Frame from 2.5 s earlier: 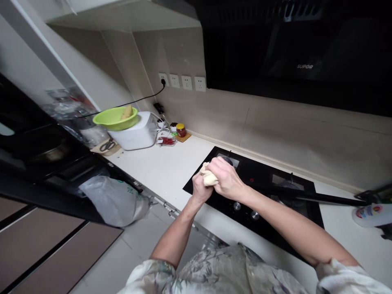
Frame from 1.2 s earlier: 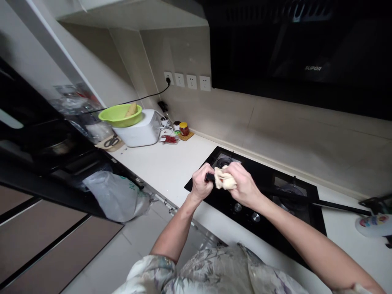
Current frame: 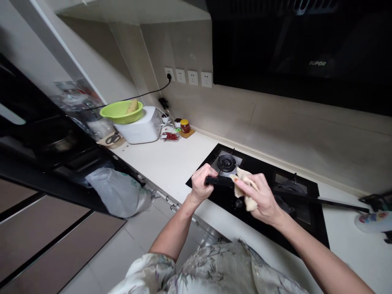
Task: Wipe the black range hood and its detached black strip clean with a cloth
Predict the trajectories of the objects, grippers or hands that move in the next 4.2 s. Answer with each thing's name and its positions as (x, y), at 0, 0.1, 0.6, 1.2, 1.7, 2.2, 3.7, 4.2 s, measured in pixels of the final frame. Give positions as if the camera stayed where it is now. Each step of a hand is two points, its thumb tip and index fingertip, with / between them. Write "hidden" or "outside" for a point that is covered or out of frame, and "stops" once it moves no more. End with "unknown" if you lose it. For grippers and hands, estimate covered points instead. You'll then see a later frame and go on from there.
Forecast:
cream wiping cloth: (245, 189) (233, 188) (232, 190) (233, 189) (234, 188) (220, 180) (210, 179) (213, 176)
right hand: (246, 193)/(234, 182) (236, 195)/(219, 183) (238, 196)/(217, 187) (232, 192)/(216, 185) (235, 193)/(223, 183) (222, 179)/(217, 182) (219, 179)/(213, 182) (220, 180)/(216, 178)

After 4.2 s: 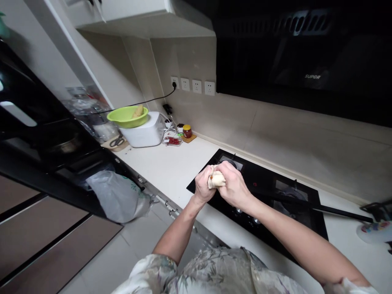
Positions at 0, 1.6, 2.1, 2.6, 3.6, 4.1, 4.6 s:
long black range hood strip: (289, 201) (292, 200) (293, 199) (286, 204) (273, 204) (270, 203) hidden
cream wiping cloth: (216, 179) (234, 182) (261, 191) (280, 202) (217, 184) (216, 180) (189, 169)
left hand: (219, 176)/(214, 182) (217, 178)/(218, 180) (211, 175)/(216, 177) (212, 172)/(209, 170) (195, 162)/(190, 161) (189, 160)/(186, 153) unknown
right hand: (223, 183)/(219, 181) (236, 185)/(230, 177) (264, 194)/(259, 185) (286, 207)/(279, 200) (217, 188)/(214, 178) (216, 191)/(209, 174) (189, 179)/(182, 161)

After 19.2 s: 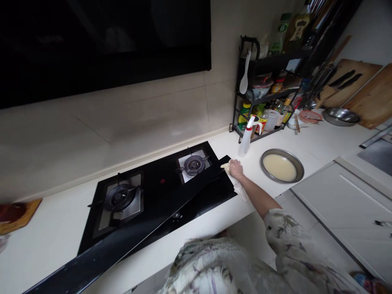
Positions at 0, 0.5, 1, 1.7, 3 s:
long black range hood strip: hidden hidden hidden (145, 227) (128, 235)
cream wiping cloth: (228, 168) (229, 165) (210, 180) (215, 177) (216, 174)
right hand: (229, 170)/(230, 163) (231, 166)/(233, 161) (210, 181)/(208, 174) (216, 180)/(213, 170) (216, 176)/(212, 165)

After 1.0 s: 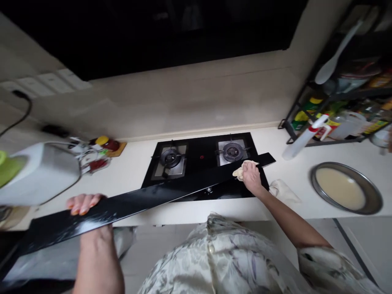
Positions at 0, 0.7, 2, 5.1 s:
long black range hood strip: hidden (186, 186) (177, 186) (169, 186)
cream wiping cloth: (244, 170) (250, 169) (253, 166) (254, 165)
right hand: (245, 170)/(244, 164) (250, 172)/(249, 162) (253, 167)/(251, 156) (258, 166)/(255, 157)

